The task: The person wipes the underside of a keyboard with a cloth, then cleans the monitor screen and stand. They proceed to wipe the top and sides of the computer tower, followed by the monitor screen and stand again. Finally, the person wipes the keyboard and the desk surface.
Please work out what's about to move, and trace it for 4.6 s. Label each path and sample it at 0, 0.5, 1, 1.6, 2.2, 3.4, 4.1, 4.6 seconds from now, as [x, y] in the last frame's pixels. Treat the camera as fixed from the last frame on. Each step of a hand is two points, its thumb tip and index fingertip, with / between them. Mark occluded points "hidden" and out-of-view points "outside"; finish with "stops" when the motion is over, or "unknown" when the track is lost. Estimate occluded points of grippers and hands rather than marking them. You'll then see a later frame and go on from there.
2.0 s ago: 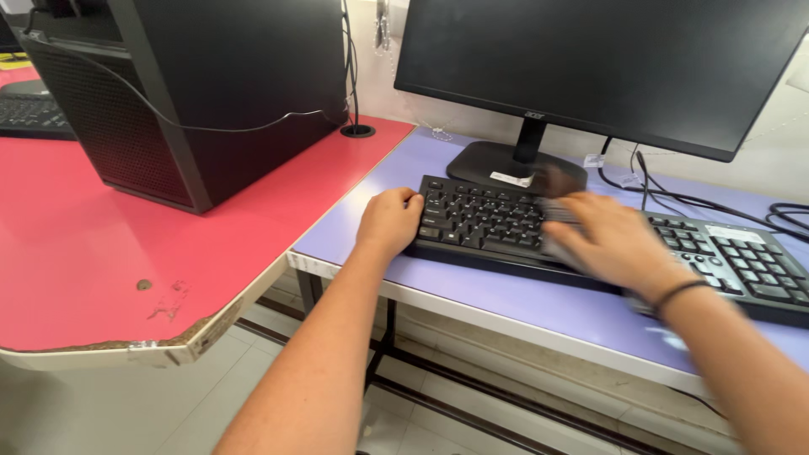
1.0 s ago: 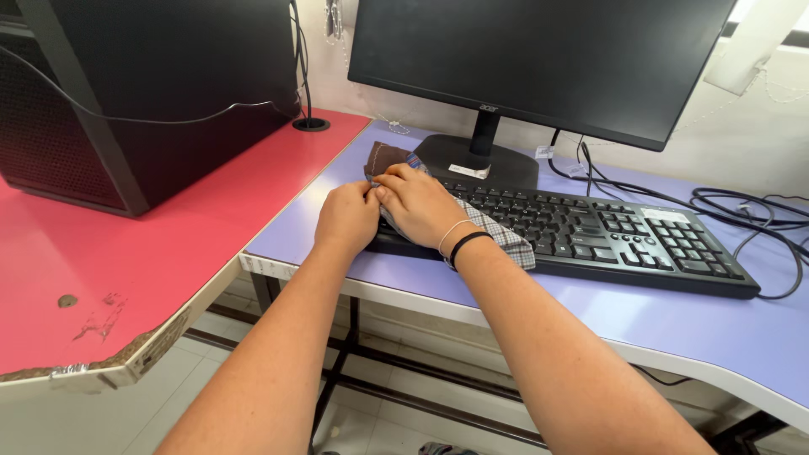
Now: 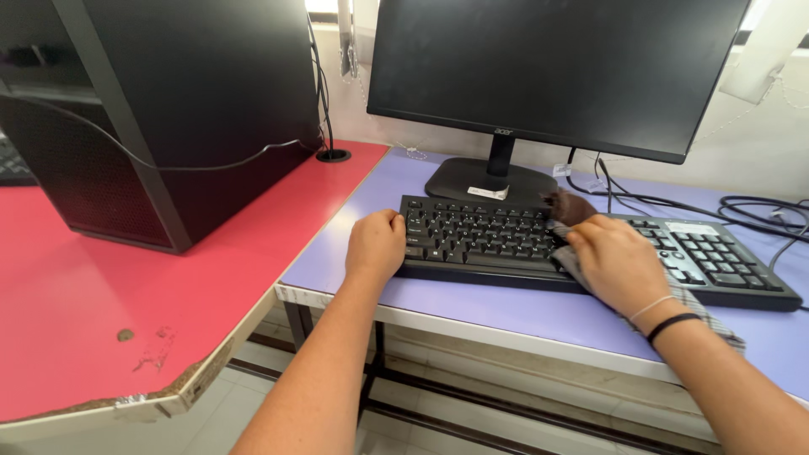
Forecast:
grey plaid cloth with brown border: [600, 259] [482, 246] [591, 255] [486, 255] [574, 285] [634, 283] [652, 248] [666, 268]
left hand: [397, 216]/[400, 224] [404, 219]/[403, 220] [400, 216]/[401, 220] [392, 217]/[393, 220] [394, 219]/[396, 228] [390, 221]/[390, 225] [393, 221]/[392, 222] [391, 221]/[386, 211]
right hand: [572, 235]/[575, 236] [432, 230]/[428, 226] [566, 263]/[556, 252] [448, 275]/[427, 250] [541, 290]/[527, 251] [605, 288]/[602, 256] [602, 213]/[607, 204] [677, 295]/[661, 270]

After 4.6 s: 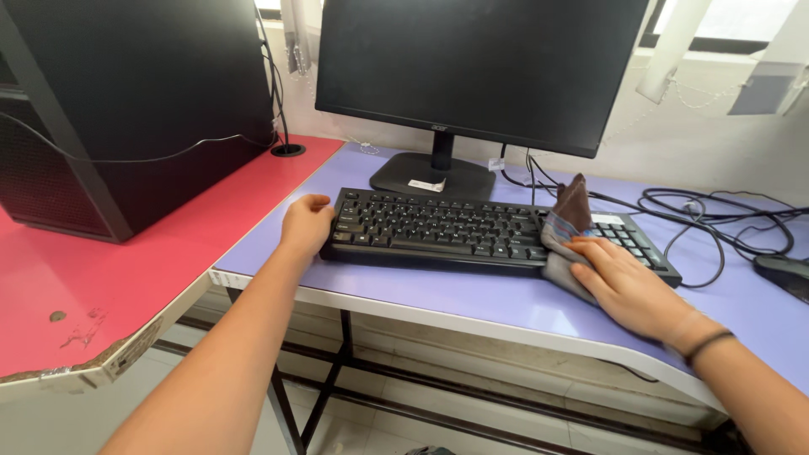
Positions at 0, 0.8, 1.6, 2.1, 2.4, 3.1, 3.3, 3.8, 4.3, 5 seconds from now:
grey plaid cloth with brown border: [573, 246] [597, 224] [615, 235] [590, 221] [658, 226] [593, 229] [634, 233] [618, 231] [601, 246] [636, 252]
left hand: [331, 207]/[329, 198] [558, 276]/[536, 224] [553, 274]/[528, 223] [551, 276]/[528, 227] [557, 273]/[533, 224] [558, 274]/[537, 226] [559, 275]/[537, 226] [555, 272]/[532, 225] [560, 271]/[538, 222] [562, 269]/[538, 222]
right hand: [578, 270]/[571, 248] [568, 219]/[570, 195] [615, 233]/[604, 220] [564, 213]/[561, 197] [654, 229]/[650, 210] [573, 222]/[568, 200] [622, 229]/[617, 215] [604, 216]/[597, 205] [588, 260]/[583, 230] [638, 253]/[624, 230]

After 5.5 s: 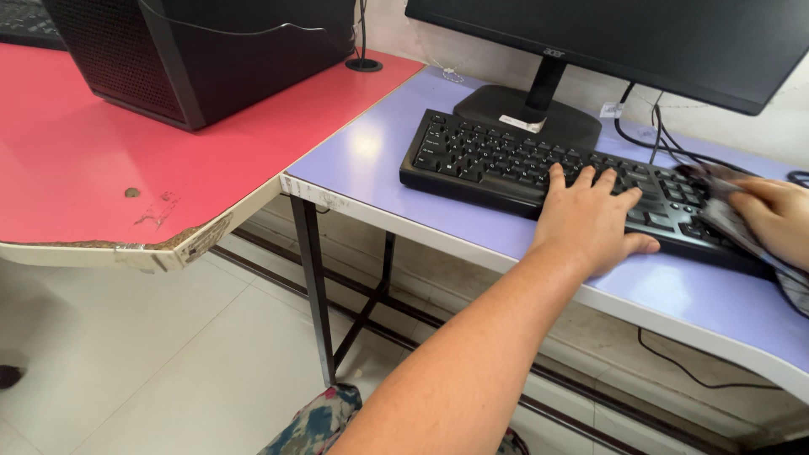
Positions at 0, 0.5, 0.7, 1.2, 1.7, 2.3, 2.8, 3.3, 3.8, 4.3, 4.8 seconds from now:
grey plaid cloth with brown border: [746, 225] [778, 224] [774, 235] [772, 233] [772, 261] [778, 240] outside [728, 280] outside [779, 227] [711, 203]
left hand: [658, 250]/[635, 191] [663, 248]/[638, 189] [663, 252]/[638, 192] [663, 249]/[640, 188] [640, 250]/[621, 186] [649, 253]/[630, 188] [658, 254]/[635, 190] [649, 251]/[633, 192] [656, 251]/[633, 191] [650, 253]/[629, 193] [646, 252]/[624, 193]
right hand: [734, 193]/[725, 178] [767, 210]/[743, 197] [770, 229]/[751, 218] [762, 219]/[753, 193] [748, 247]/[747, 212] [763, 215]/[763, 190] outside [685, 272]/[671, 229] [806, 273]/outside [710, 193]/[709, 177] [646, 176]/[634, 166]

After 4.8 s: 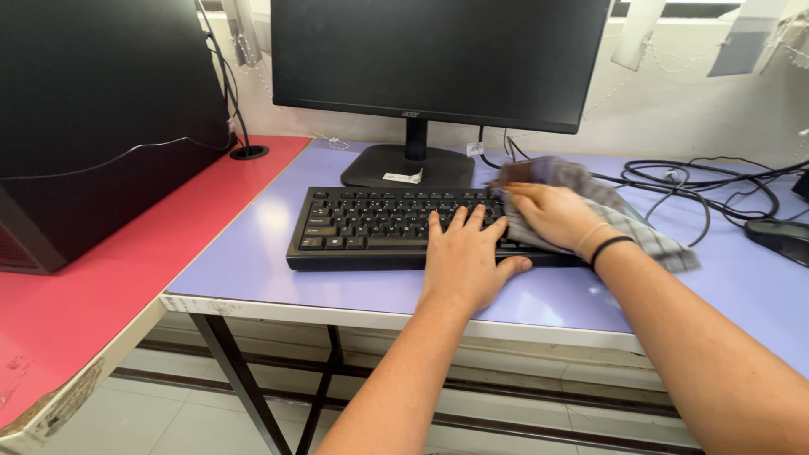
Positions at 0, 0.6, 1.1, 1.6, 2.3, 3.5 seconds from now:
grey plaid cloth with brown border: [575, 209] [610, 230] [588, 234] [625, 250] [635, 251] [611, 240]
left hand: [531, 266]/[502, 218] [531, 265]/[501, 218] [515, 261]/[501, 216] [531, 265]/[502, 216] [534, 263]/[504, 217] [525, 262]/[506, 217]
right hand: [520, 198]/[512, 190] [546, 228]/[549, 204] [522, 229]/[512, 205] [558, 238]/[559, 212] [563, 238]/[567, 216] [526, 237]/[526, 209]

